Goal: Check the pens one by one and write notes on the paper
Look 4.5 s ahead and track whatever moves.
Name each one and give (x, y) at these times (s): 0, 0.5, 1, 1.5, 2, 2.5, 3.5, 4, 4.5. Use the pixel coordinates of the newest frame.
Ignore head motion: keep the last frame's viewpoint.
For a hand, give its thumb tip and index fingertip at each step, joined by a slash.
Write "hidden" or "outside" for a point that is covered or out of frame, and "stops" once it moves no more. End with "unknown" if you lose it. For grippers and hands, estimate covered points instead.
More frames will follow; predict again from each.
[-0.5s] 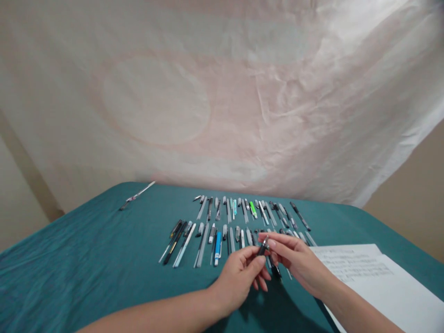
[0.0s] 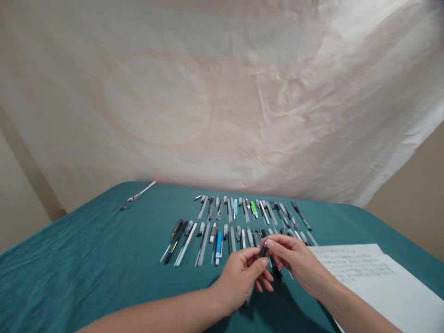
clear pen with black grip: (261, 257) (260, 257) (259, 278) (389, 252) (408, 276) (410, 279) (408, 278) stops
left hand: (270, 258)/(275, 262) (269, 258)/(275, 264) (272, 254)/(263, 240) outside outside/(352, 322) outside/(355, 325) stops
right hand: (269, 243)/(263, 245) (267, 242)/(261, 244) (268, 256)/(261, 249) (354, 248)/(352, 252) (374, 268)/(370, 271) (375, 270)/(376, 277) (378, 273)/(379, 280) stops

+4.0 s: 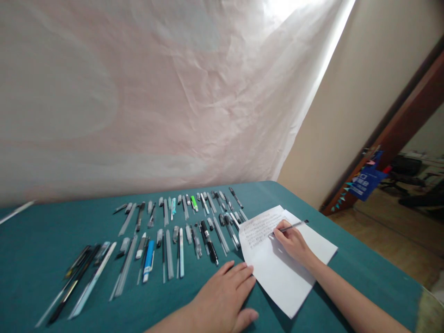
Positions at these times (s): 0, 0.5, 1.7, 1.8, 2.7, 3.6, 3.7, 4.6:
clear pen with black grip: (289, 228) (290, 227) (232, 215) (226, 212) (212, 254) (213, 255) (213, 256) (191, 226)
clear pen cap with black clip: (119, 209) (119, 209) hidden hidden (174, 221) (181, 233) (182, 232) (166, 216)
right hand: (276, 230)/(277, 235) (277, 231)/(279, 236) (219, 213)/(213, 218) (213, 211)/(207, 217) (205, 258)/(190, 249) (204, 252)/(194, 253) (205, 254)/(194, 254) (206, 233)/(202, 237)

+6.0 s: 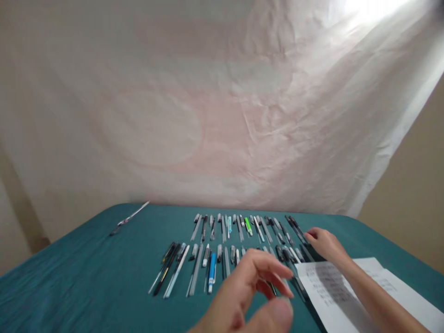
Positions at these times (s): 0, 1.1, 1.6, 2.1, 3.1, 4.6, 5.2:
frosted translucent pen barrel: (196, 228) (199, 226) (189, 225) (179, 225) (249, 286) (227, 258) (210, 235)
frosted translucent pen cap: (196, 218) hidden hidden hidden (259, 263) hidden hidden
thin pen ink refill: hidden hidden hidden hidden (251, 318) (249, 277) (244, 292)
left hand: (286, 321)/(293, 283) (203, 221)/(200, 216) unknown
right hand: (305, 234)/(306, 238) (300, 234)/(297, 235) (300, 234)/(297, 236) (299, 235)/(296, 237) (261, 260)/(258, 268) (250, 288)/(254, 305) (249, 306)/(255, 323)

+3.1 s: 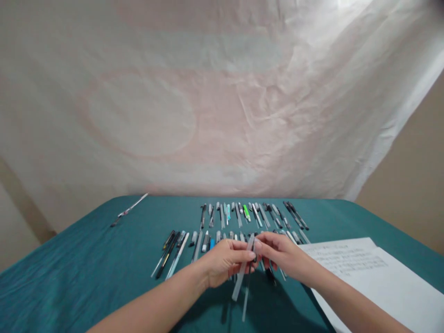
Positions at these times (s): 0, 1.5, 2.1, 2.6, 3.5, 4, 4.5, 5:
frosted translucent pen barrel: (243, 268) (225, 243) (209, 222) (216, 230) (241, 256) (245, 270) (229, 242) (229, 243)
frosted translucent pen cap: (255, 247) hidden hidden hidden hidden hidden (262, 258) (258, 264)
thin pen ink refill: (246, 296) (245, 260) (240, 273) (243, 276) (247, 262) (251, 282) hidden hidden
left hand: (256, 256)/(261, 256) (229, 226)/(228, 220) (208, 211)/(207, 209) (215, 219)/(213, 217) (235, 242)/(235, 241) (245, 254)/(244, 253) (225, 234)/(227, 236) (227, 235)/(227, 237)
right hand: (256, 244)/(254, 251) (246, 269)/(250, 284) (245, 286)/(250, 300) (243, 283)/(253, 299) (254, 248)/(252, 251) (251, 258)/(246, 259) (257, 254)/(253, 248) (255, 260)/(250, 256)

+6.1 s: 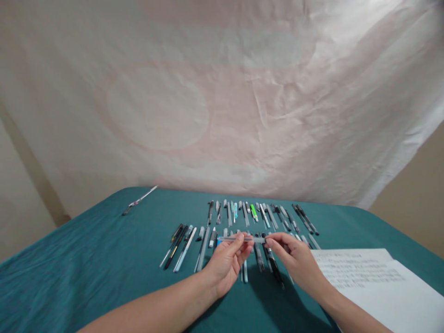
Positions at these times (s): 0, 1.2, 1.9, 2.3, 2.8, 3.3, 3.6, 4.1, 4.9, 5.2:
right hand: (270, 241)/(265, 241) (268, 246)/(264, 245) (268, 244)/(266, 246) (268, 242)/(267, 250) (268, 244)/(267, 250) (267, 246)/(267, 254) (268, 242)/(267, 252) (267, 244)/(267, 252) (268, 242)/(268, 255) (268, 241)/(269, 258)

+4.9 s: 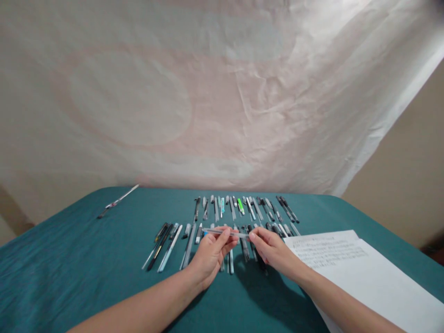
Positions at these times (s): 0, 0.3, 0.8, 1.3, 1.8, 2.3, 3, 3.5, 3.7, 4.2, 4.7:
frosted translucent pen barrel: (226, 232) (227, 233) (227, 233) (226, 232) (226, 233) (221, 227) (255, 276) (355, 235) (372, 244) (379, 252) (380, 254)
frosted translucent pen cap: hidden hidden (268, 253) (267, 254) (267, 255) hidden hidden (245, 283) stops
left hand: (231, 231)/(231, 230) (232, 233)/(233, 231) (234, 233)/(236, 233) (230, 230)/(231, 230) (231, 232)/(231, 231) (224, 224)/(225, 226) (261, 253)/(265, 275) outside unknown
right hand: (252, 234)/(252, 246) (252, 233)/(253, 249) (253, 233)/(255, 250) (251, 239)/(252, 249) (251, 234)/(253, 250) (240, 288)/(247, 290) (259, 258)/(248, 252) (331, 235)/(326, 242) (346, 240)/(342, 248) (353, 244)/(353, 250) (355, 249)/(361, 258)

